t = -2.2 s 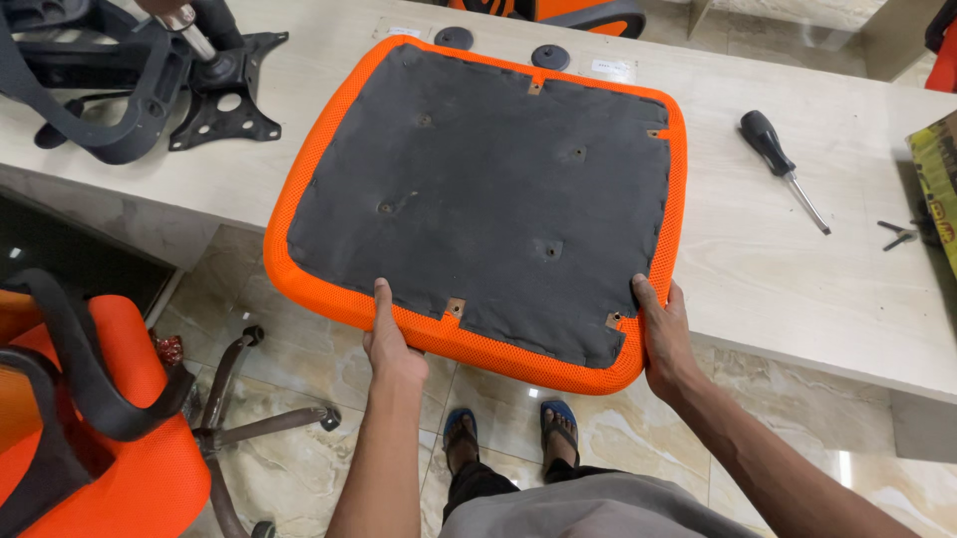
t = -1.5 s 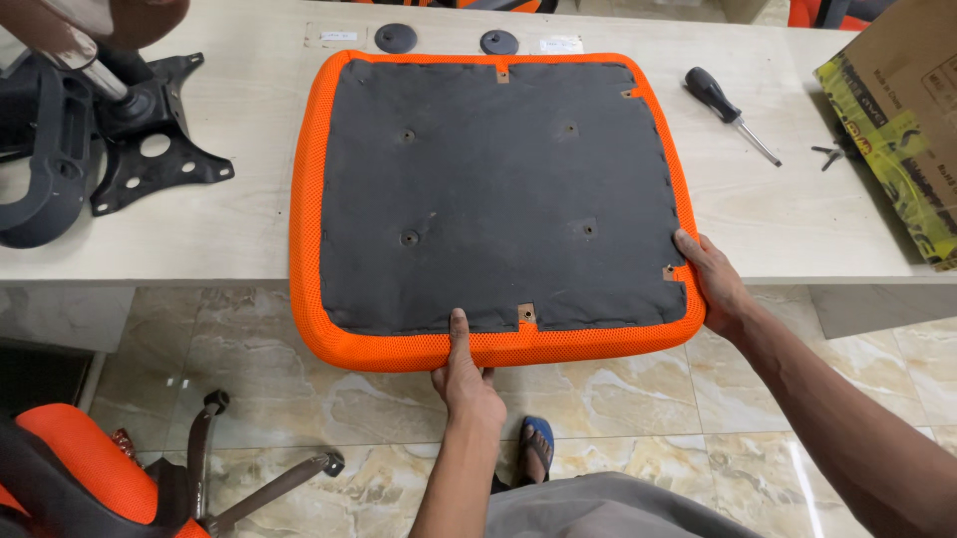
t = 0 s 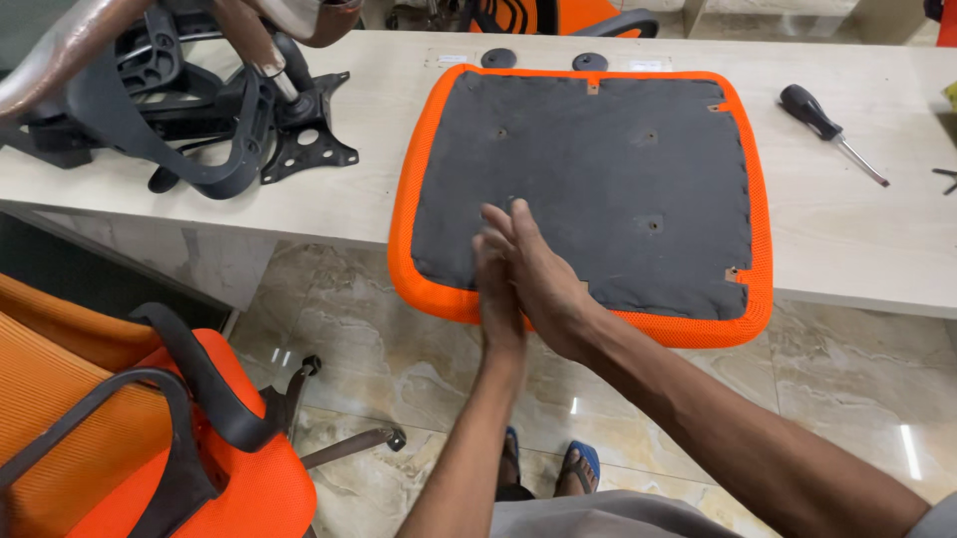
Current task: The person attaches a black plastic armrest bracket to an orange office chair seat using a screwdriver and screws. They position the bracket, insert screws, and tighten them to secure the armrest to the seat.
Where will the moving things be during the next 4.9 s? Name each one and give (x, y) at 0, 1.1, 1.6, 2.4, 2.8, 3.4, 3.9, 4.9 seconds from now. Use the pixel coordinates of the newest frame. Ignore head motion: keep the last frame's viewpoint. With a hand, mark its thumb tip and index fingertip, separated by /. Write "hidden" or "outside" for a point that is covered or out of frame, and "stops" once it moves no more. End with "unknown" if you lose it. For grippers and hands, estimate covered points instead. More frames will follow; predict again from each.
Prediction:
black plastic loop armrest: (172, 112) (172, 112) (151, 98) (165, 202) (224, 291) (449, 370) (606, 348) (656, 302)
left hand: (484, 258)/(477, 236) (145, 291)/(169, 288) (78, 299)/(109, 292) (83, 305)/(129, 313) (216, 285)/(232, 288) (404, 303)/(427, 301) (579, 302)/(617, 316) (600, 368)/(581, 306)
right hand: (526, 216)/(487, 224) (217, 161)/(235, 181) (212, 159)/(214, 158) (311, 236)/(315, 225) (381, 292)/(387, 278) (576, 365)/(573, 340) (749, 349)/(786, 328) (779, 292)/(788, 266)

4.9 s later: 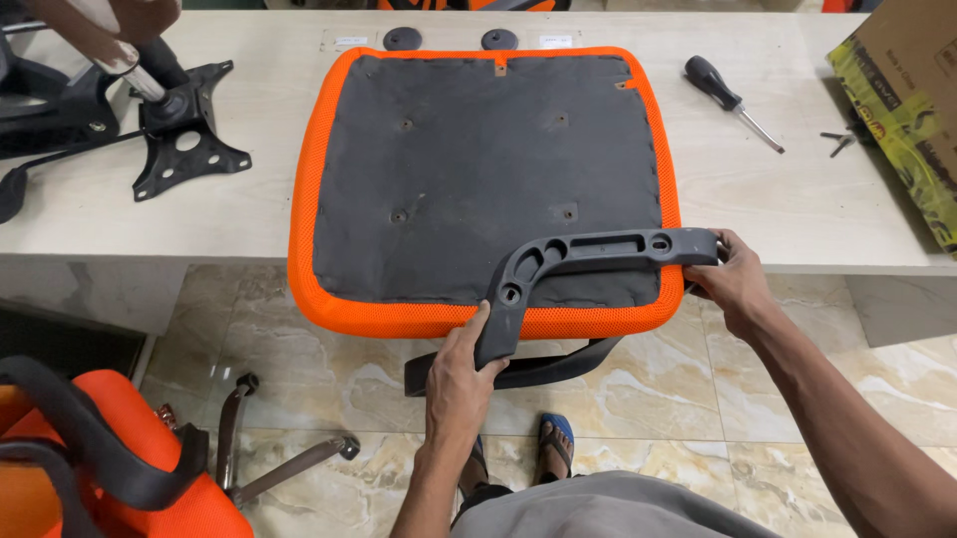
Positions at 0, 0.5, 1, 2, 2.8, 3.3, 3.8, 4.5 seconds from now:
black plastic loop armrest: (556, 291) (549, 287) (546, 284) (541, 287) (545, 273) (546, 269) (541, 277) (542, 281)
left hand: (503, 364)/(482, 302) (505, 355)/(485, 291) (502, 356)/(479, 288) (499, 348)/(483, 291) (502, 346)/(485, 286) (503, 350)/(487, 284) (513, 350)/(484, 273) (505, 349)/(487, 272)
right hand: (682, 268)/(691, 241) (686, 255)/(687, 230) (683, 256)/(682, 233) (691, 260)/(700, 233) (687, 254)/(695, 228) (689, 254)/(690, 232) (647, 268)/(668, 224) (650, 272)/(671, 233)

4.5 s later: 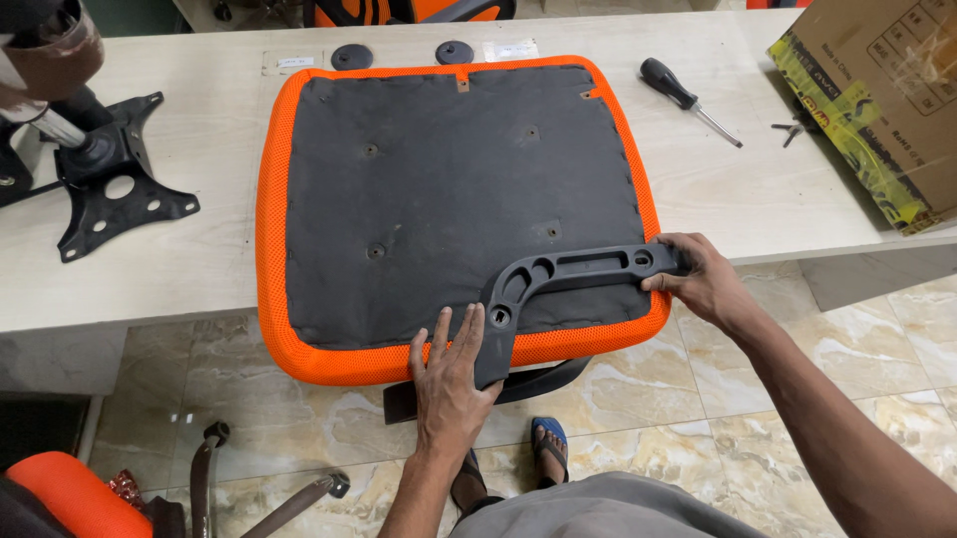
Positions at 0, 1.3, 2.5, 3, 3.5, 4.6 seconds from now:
left hand: (505, 381)/(480, 305) (508, 389)/(483, 307) (506, 382)/(477, 301) (506, 383)/(474, 301) (509, 379)/(475, 303) (646, 295)/(640, 289)
right hand: (641, 287)/(654, 244) (657, 279)/(653, 242) (652, 275)/(656, 233) (650, 281)/(658, 231) (651, 284)/(661, 235) (696, 270)/(694, 233)

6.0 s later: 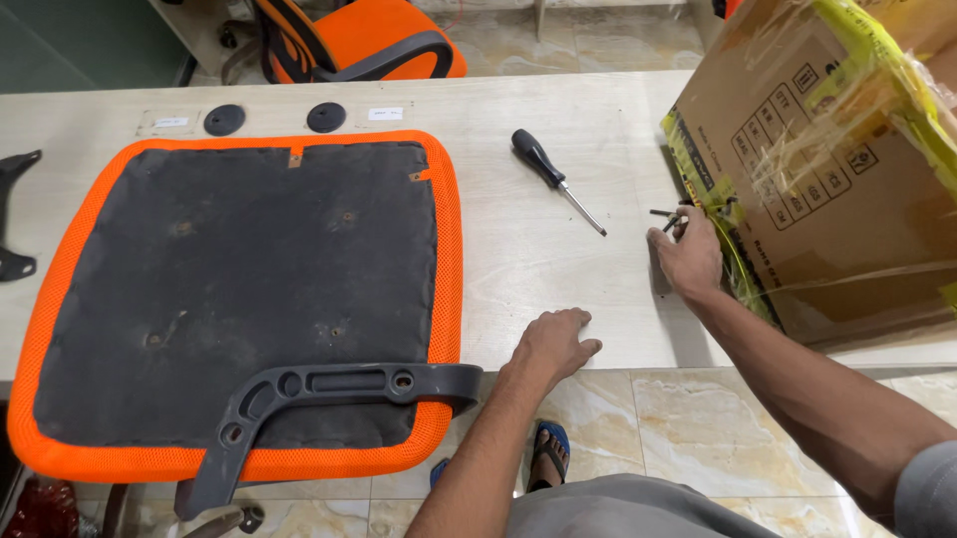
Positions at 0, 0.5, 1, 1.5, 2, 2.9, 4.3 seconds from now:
black screw: (671, 224) (646, 281) (546, 304) (402, 353) (375, 357) (386, 383) (370, 383)
left hand: (596, 346)/(583, 319) (592, 342)/(580, 321) (551, 338)/(551, 317) (403, 361)/(394, 344) (370, 375)/(363, 357) (368, 375)/(368, 364) (370, 375)/(370, 364)
right hand: (652, 235)/(680, 215) (647, 265)/(657, 266) (554, 292)/(566, 294) (424, 344)/(430, 329) (405, 343)/(400, 329) (395, 390)/(404, 375) (367, 387)/(397, 385)

